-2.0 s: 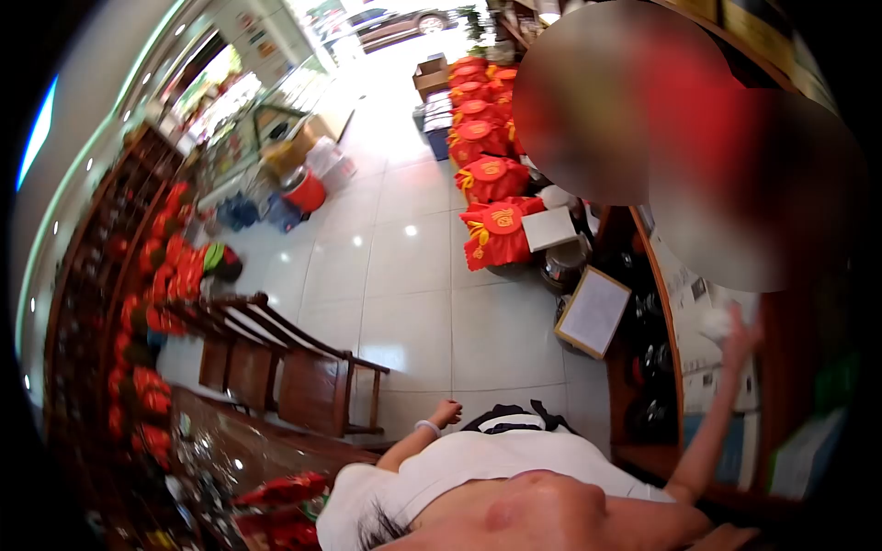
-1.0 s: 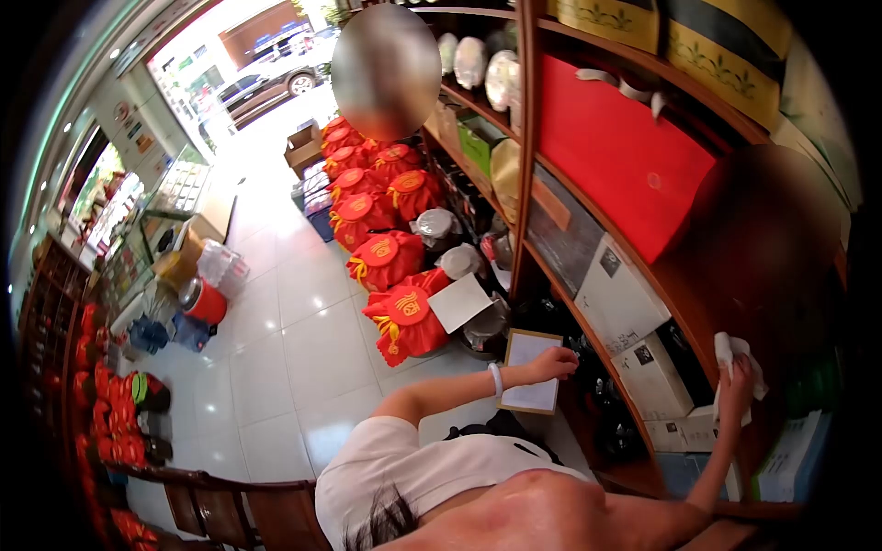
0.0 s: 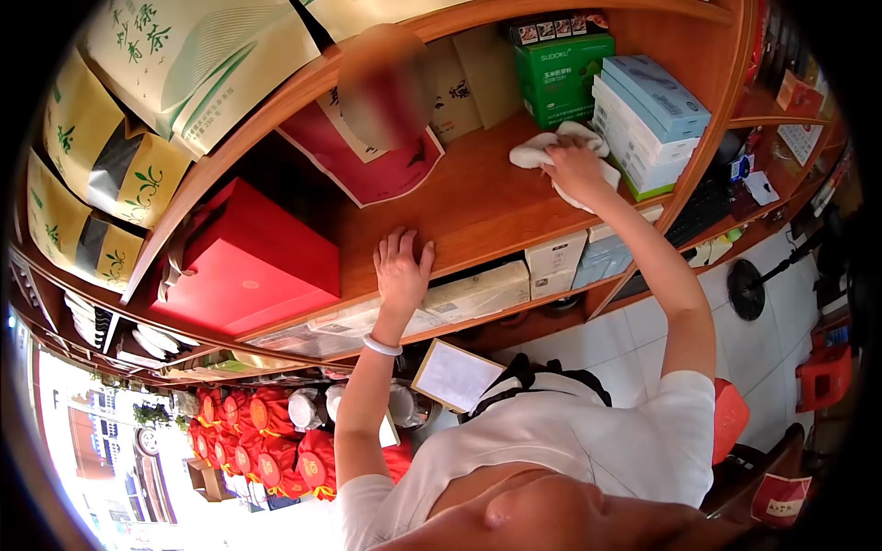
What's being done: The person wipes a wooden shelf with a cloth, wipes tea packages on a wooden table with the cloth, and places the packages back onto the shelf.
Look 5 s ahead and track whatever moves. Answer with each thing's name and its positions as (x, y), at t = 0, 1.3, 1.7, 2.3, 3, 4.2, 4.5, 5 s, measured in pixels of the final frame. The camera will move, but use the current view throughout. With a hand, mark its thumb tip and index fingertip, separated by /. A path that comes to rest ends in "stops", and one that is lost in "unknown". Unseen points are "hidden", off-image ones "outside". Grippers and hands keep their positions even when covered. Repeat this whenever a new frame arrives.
white cleaning cloth: (565, 154) (533, 161) (541, 186) (533, 151) (502, 205) (501, 154) stops
left hand: (428, 245)/(413, 232) (422, 247)/(410, 236) (422, 248)/(411, 235) (423, 245)/(411, 234) (421, 246)/(410, 235) (421, 247)/(410, 237) (421, 247)/(410, 234) (393, 223)/(385, 217)
right hand: (547, 165)/(551, 155) (509, 178)/(522, 167) (524, 208)/(522, 190) (513, 147)/(510, 135) (491, 226)/(476, 215) (481, 163)/(481, 150) (480, 168)/(479, 154) (467, 175)/(475, 154)

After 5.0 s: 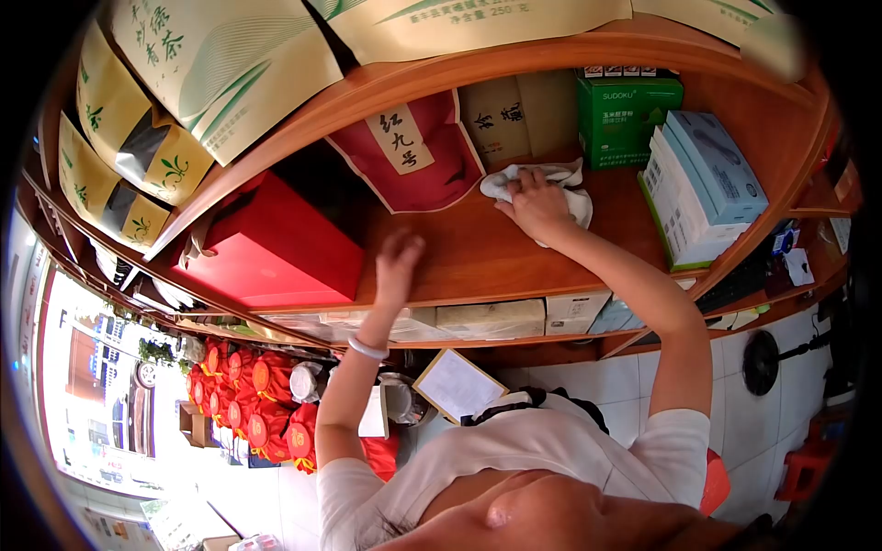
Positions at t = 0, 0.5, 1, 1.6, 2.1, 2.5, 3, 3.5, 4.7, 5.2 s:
white cleaning cloth: (540, 189) (540, 187) (539, 189) (532, 193) (403, 267) (383, 179) (390, 205) (379, 264) (387, 215) (393, 193)
red tea pouch with tan label: (409, 145) (418, 145) (399, 191) (365, 368) (353, 377) (339, 398) (344, 402) (344, 385) (353, 370) (357, 376)
left hand: (417, 242)/(412, 232) (363, 169)/(371, 170) (343, 208)/(356, 202) (343, 399)/(351, 386) (339, 411)/(349, 400) (334, 434)/(342, 421) (338, 436)/(344, 425) (334, 418)/(342, 407) (342, 408)/(350, 396) (348, 415)/(355, 407)
right hand: (504, 206)/(516, 185) (510, 202)/(517, 187) (514, 199)/(517, 183) (517, 199)/(519, 170) (383, 283)/(373, 269) (381, 189)/(374, 169) (382, 222)/(379, 205) (379, 261)/(363, 244) (372, 227)/(365, 209) (371, 194)/(374, 188)

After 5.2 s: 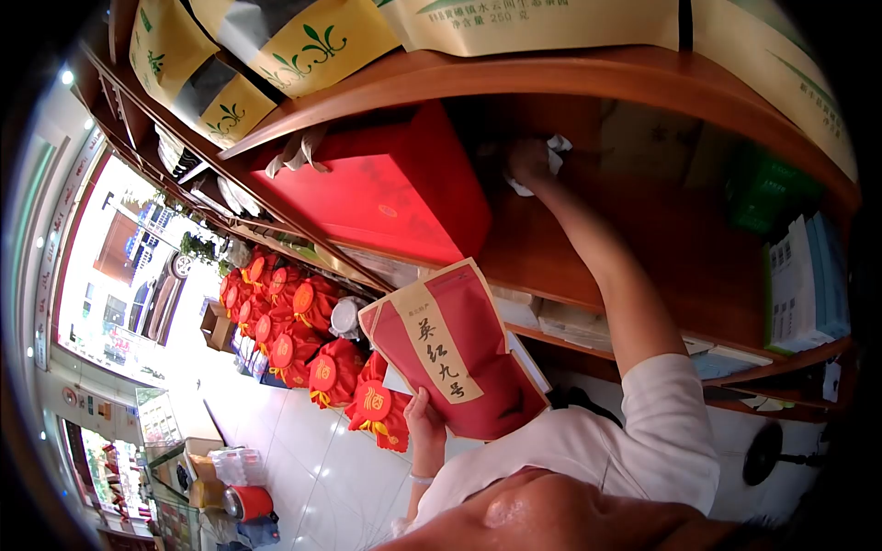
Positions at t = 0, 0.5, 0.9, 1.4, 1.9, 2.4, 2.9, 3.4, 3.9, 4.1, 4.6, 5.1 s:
white cleaning cloth: (533, 163) (528, 169) (538, 195) (543, 181) (562, 168) (559, 173) (531, 200) (542, 163) (545, 166) (542, 202) (541, 264) (566, 180)
red tea pouch with tan label: (452, 351) (453, 365) (467, 354) (487, 346) (471, 352) (471, 356) (476, 353) (468, 365) (471, 367) (470, 366) (481, 359) (476, 356)
left hand: (421, 388)/(430, 379) (423, 403)/(430, 391) (433, 390)/(444, 380) (450, 375)/(462, 366) (439, 386)/(448, 374) (438, 386)/(448, 376) (442, 383)/(452, 373) (436, 395)/(445, 384) (432, 407)/(441, 397) (431, 407)/(445, 396) (445, 390)/(457, 381) (442, 390)/(453, 378)
right hand: (510, 156)/(513, 150) (511, 173)/(512, 154) (517, 207)/(511, 191) (525, 184)/(528, 172) (549, 157)/(557, 143) (544, 171)/(548, 156) (508, 212)/(506, 196) (525, 159)/(526, 153) (516, 170)/(524, 151) (528, 207)/(507, 190) (524, 279)/(513, 262) (549, 179)/(555, 161)

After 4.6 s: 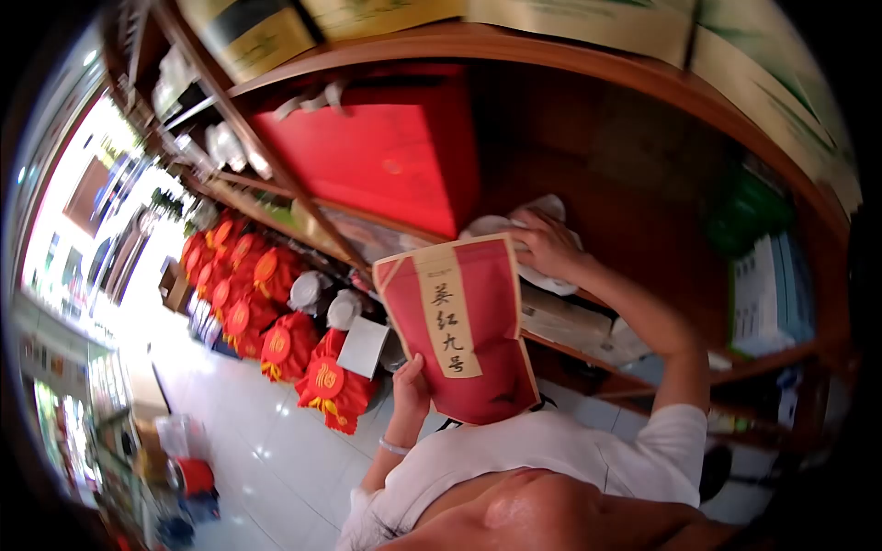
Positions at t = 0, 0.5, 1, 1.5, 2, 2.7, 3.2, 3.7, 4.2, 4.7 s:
white cleaning cloth: (529, 240) (556, 174) (552, 187) (681, 246) (673, 229) (659, 238) (678, 242) (651, 259) (677, 244) (616, 250)
red tea pouch with tan label: (458, 328) (452, 325) (454, 317) (527, 238) (570, 169) (572, 162) (575, 161) (579, 164) (579, 167) (558, 152)
left hand: (420, 355)/(431, 349) (416, 355)/(427, 346) (414, 347)/(426, 336) (462, 267)/(477, 268) (513, 183)/(521, 194) (512, 203)/(520, 213) (514, 199)/(521, 212) (515, 199)/(523, 209) (515, 202)/(525, 204) (516, 207)/(524, 214)
right hand: (511, 252)/(503, 235) (542, 171)/(549, 156) (541, 193)/(538, 177) (685, 215)/(676, 234) (677, 216)/(679, 206) (656, 217)/(663, 200) (699, 223)/(705, 205) (670, 262)/(683, 238) (708, 214)/(719, 215) (615, 250)/(616, 247)

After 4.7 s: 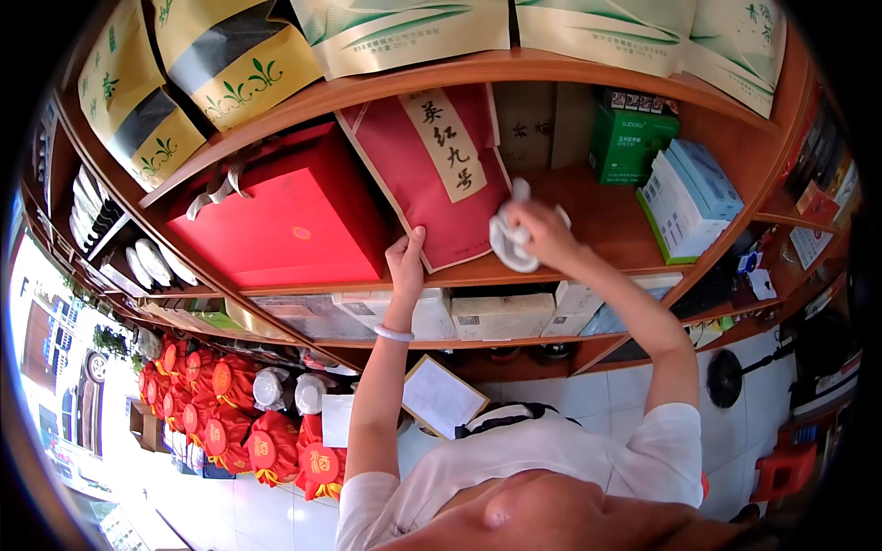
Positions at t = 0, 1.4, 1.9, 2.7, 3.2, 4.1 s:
white cleaning cloth: (521, 229) (512, 161) (471, 138) (547, 162) (553, 220) hidden
red tea pouch with tan label: (438, 168) (456, 167) (452, 178) (460, 162) (462, 167) (461, 184)
left hand: (419, 230)/(428, 235) (440, 242)/(439, 244) (443, 240)/(437, 252) (438, 237)/(432, 251) (423, 225)/(429, 228) (420, 222)/(430, 230)
right hand: (521, 230)/(519, 225) (519, 176)/(519, 150) (454, 127)/(439, 107) (550, 142)/(553, 130) (537, 182)/(523, 170) unknown

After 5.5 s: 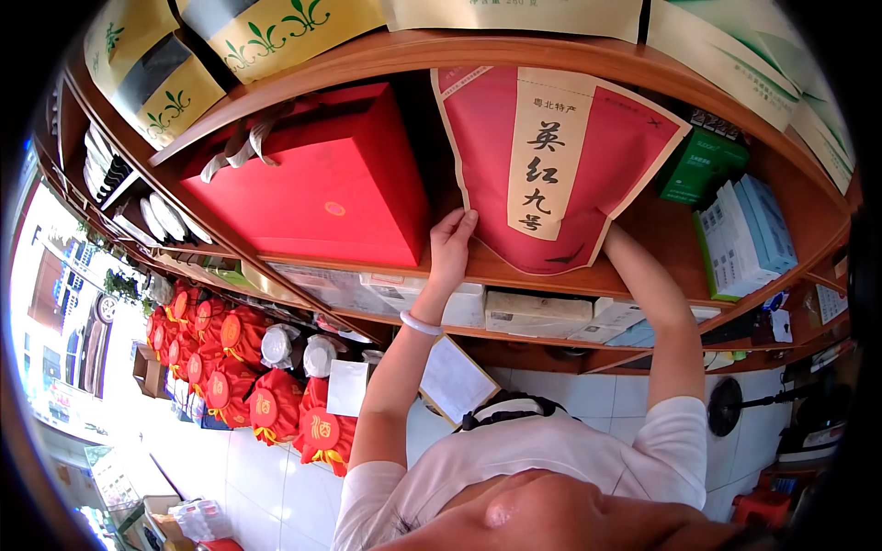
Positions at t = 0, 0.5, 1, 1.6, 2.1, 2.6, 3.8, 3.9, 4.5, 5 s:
red tea pouch with tan label: (549, 168) (538, 167) (522, 159) (524, 157) (523, 153) (515, 153) (511, 163) (512, 163) (509, 157) (505, 152)
left hand: (473, 213)/(483, 214) (473, 210)/(482, 216) (471, 212)/(480, 208) (471, 213)/(480, 211) (471, 213)/(481, 211) (462, 218)/(470, 219) (454, 222)/(454, 248) stops

